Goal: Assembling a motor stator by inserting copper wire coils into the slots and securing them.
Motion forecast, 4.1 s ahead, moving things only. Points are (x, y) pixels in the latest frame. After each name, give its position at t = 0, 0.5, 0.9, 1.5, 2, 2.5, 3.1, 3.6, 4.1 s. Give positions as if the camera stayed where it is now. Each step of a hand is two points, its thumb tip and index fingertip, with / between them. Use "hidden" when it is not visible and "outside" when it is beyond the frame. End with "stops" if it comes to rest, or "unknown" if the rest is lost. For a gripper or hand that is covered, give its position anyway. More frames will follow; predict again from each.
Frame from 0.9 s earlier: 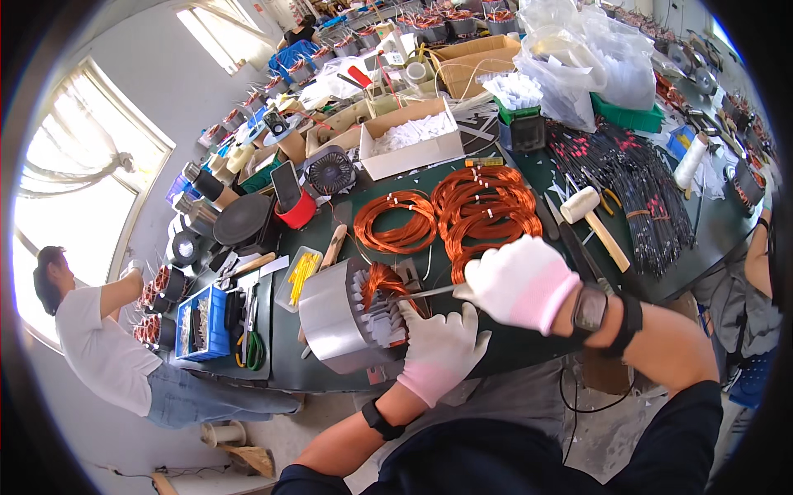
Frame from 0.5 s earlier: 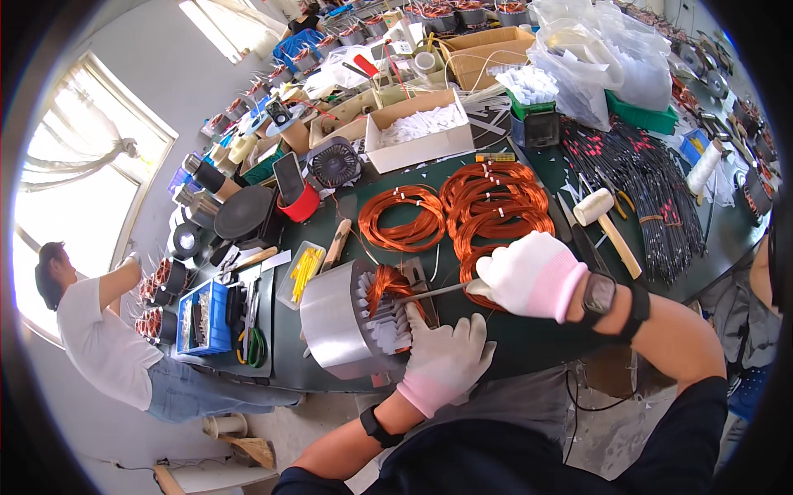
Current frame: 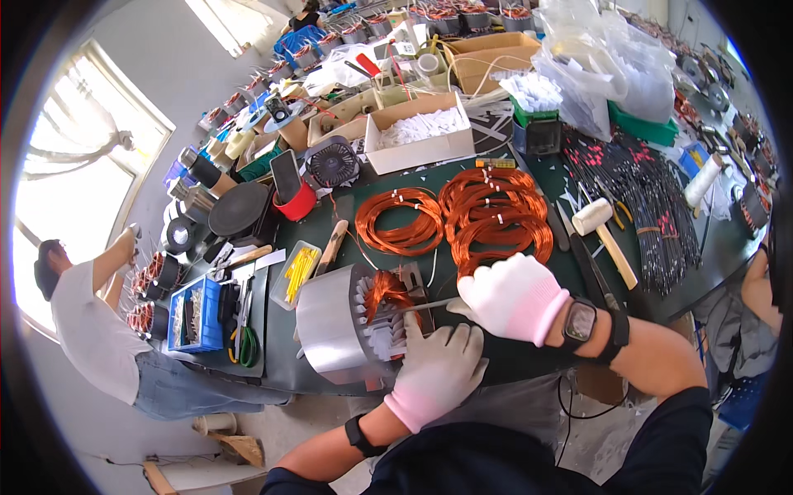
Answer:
thin metal slot tool with dark handle: (439, 303) (508, 304) (498, 303) (483, 300) (469, 297) (460, 305) (500, 291) (512, 284) (522, 279)
yellow slot wedge strip: hidden hidden hidden hidden hidden (322, 293) (326, 338) (343, 321) (358, 306)
left hand: (481, 360)/(474, 333) (406, 413)/(413, 390) (398, 409)/(397, 379) (408, 384)/(397, 360) (299, 280)/(297, 283) (313, 317)/(311, 311) (321, 353)/(316, 347) (355, 320)/(347, 317) (349, 312)/(336, 319)
right hand: (478, 297)/(486, 291) (508, 310)/(531, 305) (526, 308)/(535, 319) (494, 293)/(505, 281) (505, 330)/(501, 320) (486, 348)/(477, 325) (512, 293)/(507, 275) (516, 286)/(523, 284) (513, 292)/(534, 288)

